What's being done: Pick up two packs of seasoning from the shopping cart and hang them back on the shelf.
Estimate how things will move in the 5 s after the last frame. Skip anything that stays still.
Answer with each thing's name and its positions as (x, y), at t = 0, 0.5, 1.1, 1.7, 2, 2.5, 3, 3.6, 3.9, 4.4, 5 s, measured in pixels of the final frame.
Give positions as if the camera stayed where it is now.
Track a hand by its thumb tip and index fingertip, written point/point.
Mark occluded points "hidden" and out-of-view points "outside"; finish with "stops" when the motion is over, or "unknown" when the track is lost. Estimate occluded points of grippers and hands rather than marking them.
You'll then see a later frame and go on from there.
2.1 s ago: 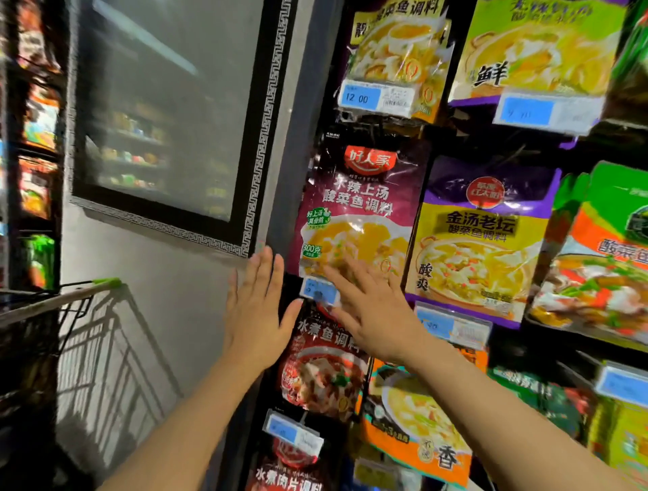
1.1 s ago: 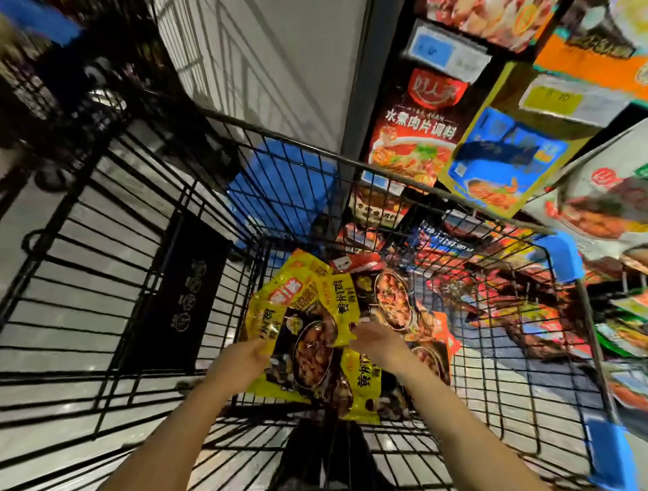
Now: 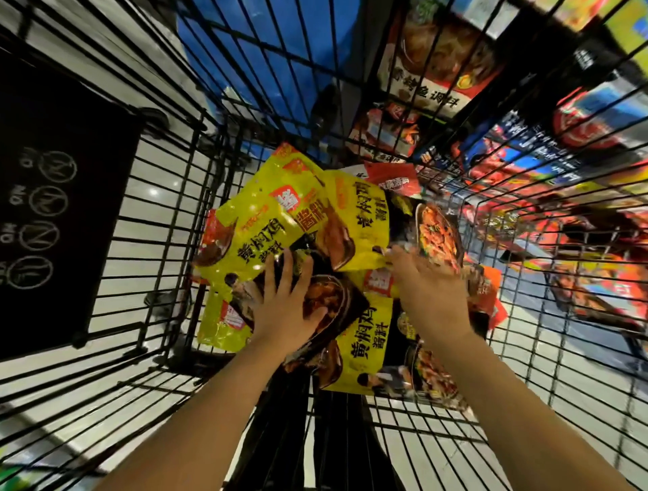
yellow and black seasoning pack: (289, 281) (299, 288) (297, 302) hidden hidden hidden hidden hidden hidden hidden hidden
yellow and black seasoning pack: (393, 228) (305, 269) (304, 259) (246, 297) (287, 272) (303, 273) (327, 277) (305, 268) (307, 266) hidden hidden
yellow and black seasoning pack: (395, 352) (395, 352) (395, 352) (395, 352) (395, 352) (417, 356) (474, 293) (358, 272) (379, 283) hidden hidden
left hand: (328, 304)/(303, 255) (249, 258)/(235, 250) (290, 260)/(243, 247) (236, 303)/(197, 271) (272, 276)/(234, 233) (284, 267)/(241, 220) (305, 270)/(268, 220) (316, 245)/(293, 226) (314, 242)/(287, 210) unknown
right hand: (405, 270)/(394, 258) (343, 255)/(355, 248) (311, 289)/(352, 245) (359, 244)/(369, 219) (428, 254)/(427, 244) (420, 322)/(413, 293) (507, 290)/(518, 272) (369, 279)/(385, 261) (394, 291)/(417, 263) unknown

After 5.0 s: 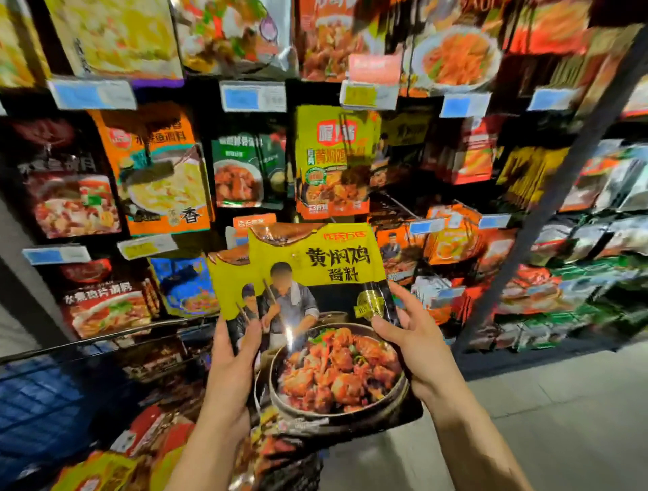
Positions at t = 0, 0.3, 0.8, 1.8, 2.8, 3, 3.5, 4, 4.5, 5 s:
yellow and black seasoning pack: (243, 334) (316, 300) (348, 264) (363, 217) (361, 213) (357, 216) (356, 218) (337, 228) (367, 220) (422, 209)
yellow and black seasoning pack: (332, 329) (463, 251) (466, 208) (442, 182) (452, 167) (453, 164) (453, 171) (433, 161) (442, 140) (442, 140)
left hand: (255, 313)/(226, 294) (323, 277)/(288, 263) (336, 240)/(300, 228) (351, 211)/(328, 198) (345, 200)/(331, 185) (342, 203)/(327, 186) (345, 208)/(327, 195) (331, 216)/(301, 204) (354, 208)/(334, 199) (395, 199)/(370, 186)
right hand: (366, 317)/(382, 278) (443, 264)/(457, 234) (462, 231)/(480, 211) (461, 187)/(477, 166) (474, 189)/(488, 166) (474, 188)/(488, 165) (469, 184)/(483, 161) (443, 165)/(456, 146) (429, 174)/(433, 167) (449, 208)/(458, 187)

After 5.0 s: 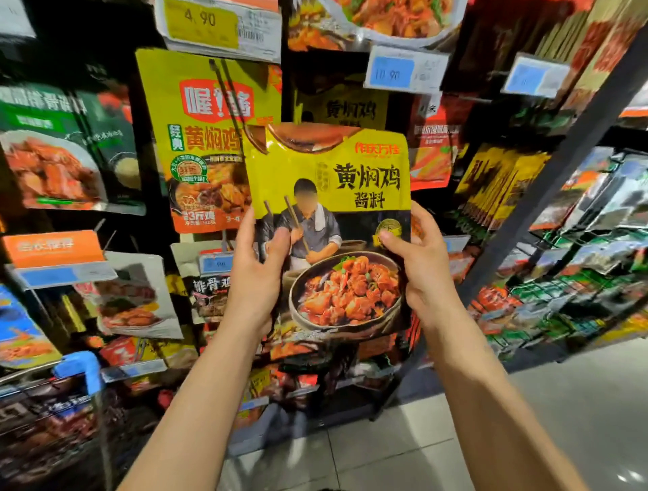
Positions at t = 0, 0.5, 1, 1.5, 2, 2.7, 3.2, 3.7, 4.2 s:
yellow and black seasoning pack: hidden (284, 241) (272, 232) (245, 225) (262, 228) (375, 188) (375, 163) (364, 167) (334, 149)
yellow and black seasoning pack: (334, 238) (371, 179) (381, 179) (361, 166) (301, 162) (301, 162) (301, 162) (301, 162) hidden
left hand: (283, 222)/(250, 196) (258, 226)/(238, 205) (238, 217)/(226, 194) (208, 212)/(193, 196) (223, 207)/(204, 195) (296, 210)/(289, 182) (263, 251)/(258, 222) (263, 251)/(256, 223) (266, 258)/(259, 228)
right hand: (378, 235)/(394, 203) (405, 182)/(432, 154) (414, 179)/(434, 151) (391, 160)/(415, 142) (380, 158)/(396, 149) (405, 203)/(432, 163) (403, 186)/(426, 149) (396, 172)/(421, 139) (357, 156)/(377, 137)

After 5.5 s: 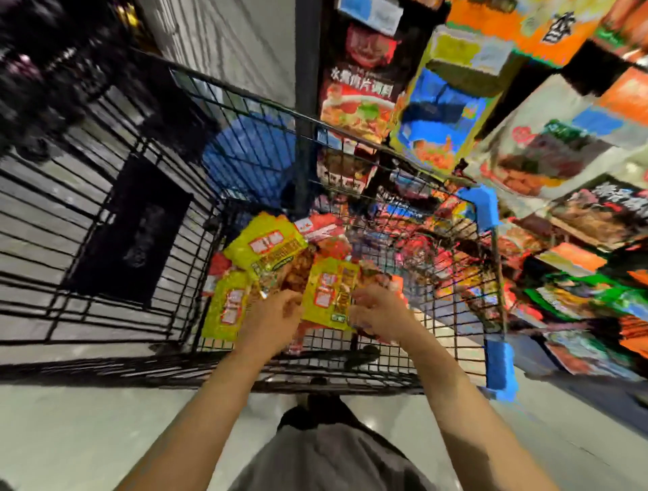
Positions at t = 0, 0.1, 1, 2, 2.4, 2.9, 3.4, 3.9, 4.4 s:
yellow and orange seasoning pack: (349, 296) (349, 296) (343, 301) (254, 288) (252, 291) (284, 278) (249, 287) hidden hidden
yellow and orange seasoning pack: (278, 258) (278, 258) (284, 257) (268, 300) (265, 303) (263, 287) (257, 296) hidden hidden
yellow and orange seasoning pack: hidden hidden hidden (280, 243) (281, 244) (313, 225) (286, 275) (286, 269) (319, 250)
left hand: (302, 303)/(300, 292) (308, 314)/(303, 306) (269, 274)/(260, 274) (232, 291)/(212, 281) (235, 298)/(216, 285) (259, 276)/(243, 271) (264, 277)/(244, 272) (269, 268)/(253, 250) (292, 247)/(279, 215)
right hand: (345, 307)/(347, 296) (342, 303)/(347, 293) (356, 277)/(353, 274) (295, 250)/(304, 235) (310, 241)/(308, 240) (329, 237)/(325, 239) (300, 269)/(322, 263) (285, 282)/(309, 259) (321, 256)/(358, 229)

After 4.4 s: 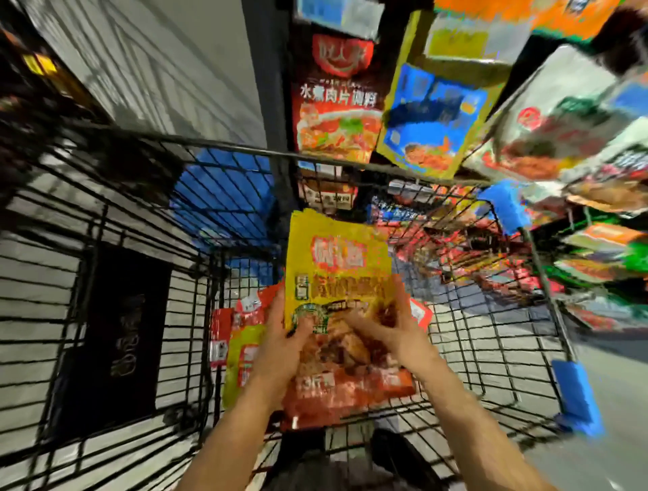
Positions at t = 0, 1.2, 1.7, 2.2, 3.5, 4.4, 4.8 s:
yellow and orange seasoning pack: (342, 309) outside outside outside outside outside outside
left hand: (310, 314)/(284, 277) outside outside outside outside outside outside

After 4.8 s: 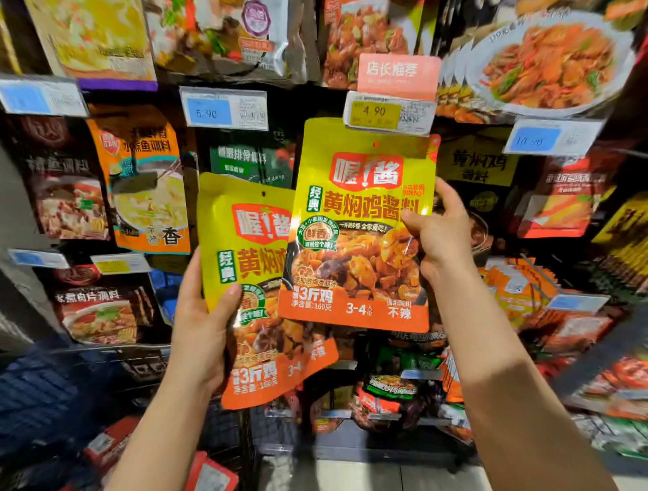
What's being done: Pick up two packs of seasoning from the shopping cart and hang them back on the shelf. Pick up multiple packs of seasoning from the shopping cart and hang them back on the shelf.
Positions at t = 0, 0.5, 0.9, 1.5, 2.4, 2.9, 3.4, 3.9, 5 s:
yellow and orange seasoning pack: (364, 231) (368, 229) (358, 201) (314, 183) (314, 183) (314, 183) hidden hidden hidden
yellow and orange seasoning pack: (261, 289) (252, 289) (225, 300) (286, 286) (378, 241) (372, 241) (363, 226) (360, 207) hidden
left hand: (240, 286)/(215, 241) (221, 286)/(198, 243) (195, 296)/(166, 252) (250, 285)/(232, 243) (266, 294)/(249, 265) (267, 306)/(248, 257) (269, 285)/(251, 268) (268, 284)/(246, 265) outside
right hand: (401, 216)/(424, 177) (406, 209)/(428, 172) (398, 184)/(412, 160) (335, 264)/(347, 233) (396, 255)/(419, 214) (392, 259)/(409, 217) (384, 251)/(403, 212) (379, 216)/(393, 186) outside/(95, 483)

